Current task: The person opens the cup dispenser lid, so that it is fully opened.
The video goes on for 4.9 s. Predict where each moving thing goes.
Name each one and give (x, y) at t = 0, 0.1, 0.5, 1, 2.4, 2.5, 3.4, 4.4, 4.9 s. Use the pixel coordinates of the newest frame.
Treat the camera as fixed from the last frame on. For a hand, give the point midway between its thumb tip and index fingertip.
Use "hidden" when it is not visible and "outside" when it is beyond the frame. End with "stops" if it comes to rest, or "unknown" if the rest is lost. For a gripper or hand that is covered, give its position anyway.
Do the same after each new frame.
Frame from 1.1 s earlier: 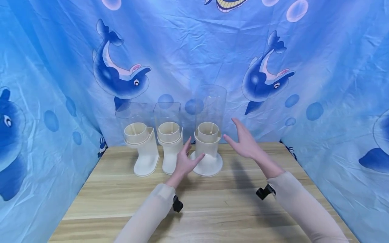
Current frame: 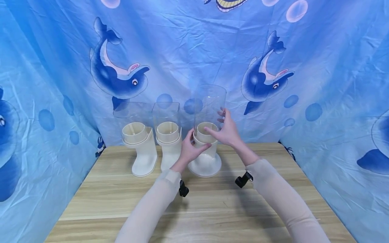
white cup dispenser stand with round base: (205, 150) (206, 150) (206, 152) (208, 157) (209, 187) (209, 189) (208, 194) stops
clear cylindrical dispenser lid: (210, 112) (210, 112) (211, 112) (214, 114) (216, 139) (216, 141) (215, 150) stops
left hand: (199, 135) (200, 136) (201, 137) (201, 142) (199, 172) (199, 174) (197, 182) (197, 175) (195, 172)
right hand: (209, 117) (209, 117) (211, 117) (214, 121) (218, 151) (218, 152) (215, 163) (217, 166) (218, 165)

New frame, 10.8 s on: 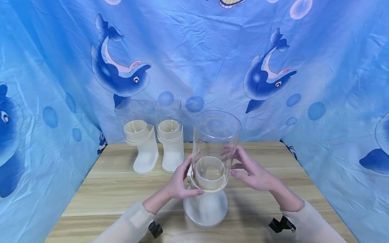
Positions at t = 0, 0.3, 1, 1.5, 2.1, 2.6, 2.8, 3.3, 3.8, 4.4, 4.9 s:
clear cylindrical dispenser lid: (215, 147) (216, 147) (215, 145) (216, 144) (215, 145) (216, 142) (222, 135) (256, 112) (252, 121) (249, 135) (244, 140)
left hand: (198, 173) (198, 173) (198, 172) (201, 172) (201, 173) (201, 172) (200, 172) (202, 170) (205, 169) stops
right hand: (224, 160) (222, 159) (222, 156) (220, 134) (218, 139) (218, 136) (227, 130) (261, 104) (256, 113) (252, 125) (249, 132)

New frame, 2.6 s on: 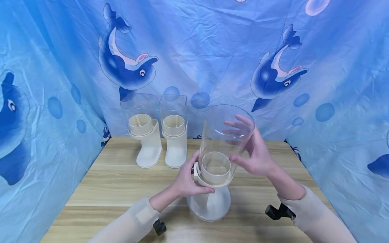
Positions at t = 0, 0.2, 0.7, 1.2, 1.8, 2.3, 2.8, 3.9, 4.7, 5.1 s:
clear cylindrical dispenser lid: (225, 141) (232, 134) (267, 111) (260, 120) (255, 134) (249, 139) stops
left hand: (206, 170) (206, 170) (208, 168) (211, 167) (212, 166) (212, 165) (212, 165) (217, 167) (217, 170) (219, 170)
right hand: (227, 135) (237, 129) (273, 104) (265, 113) (259, 124) (255, 131) (252, 136) (245, 127) stops

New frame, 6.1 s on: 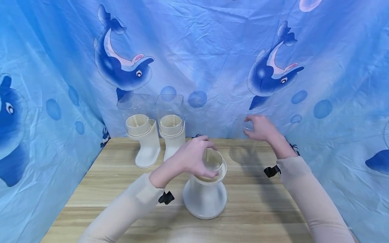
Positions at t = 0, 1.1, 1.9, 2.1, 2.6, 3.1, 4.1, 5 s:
white cup dispenser stand with round base: (207, 183) (209, 144) (209, 142) (206, 138) stops
white cup dispenser with clear square lid: (172, 131) (172, 131) (172, 131) (172, 131) (172, 131) (172, 131) (172, 130) (200, 155)
left hand: (214, 164) (215, 128) (214, 126) (216, 119) (182, 93) (159, 104) (161, 113) (189, 139)
right hand: (242, 126) (242, 125) (242, 126) (242, 125) (232, 117) (193, 103) (173, 110) (211, 138)

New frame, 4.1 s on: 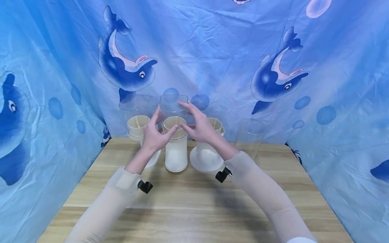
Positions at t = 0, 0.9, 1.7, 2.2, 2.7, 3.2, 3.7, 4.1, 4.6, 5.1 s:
white cup dispenser with clear square lid: (175, 133) (203, 160) (212, 173) stops
left hand: (163, 115) (191, 143) (201, 158) (199, 163) (198, 163) (196, 158) (196, 157) (196, 156) (196, 154) (198, 157)
right hand: (176, 113) (214, 143) (224, 161) (222, 165) (225, 161) (224, 160) (226, 159) (225, 160) (228, 159) (227, 157)

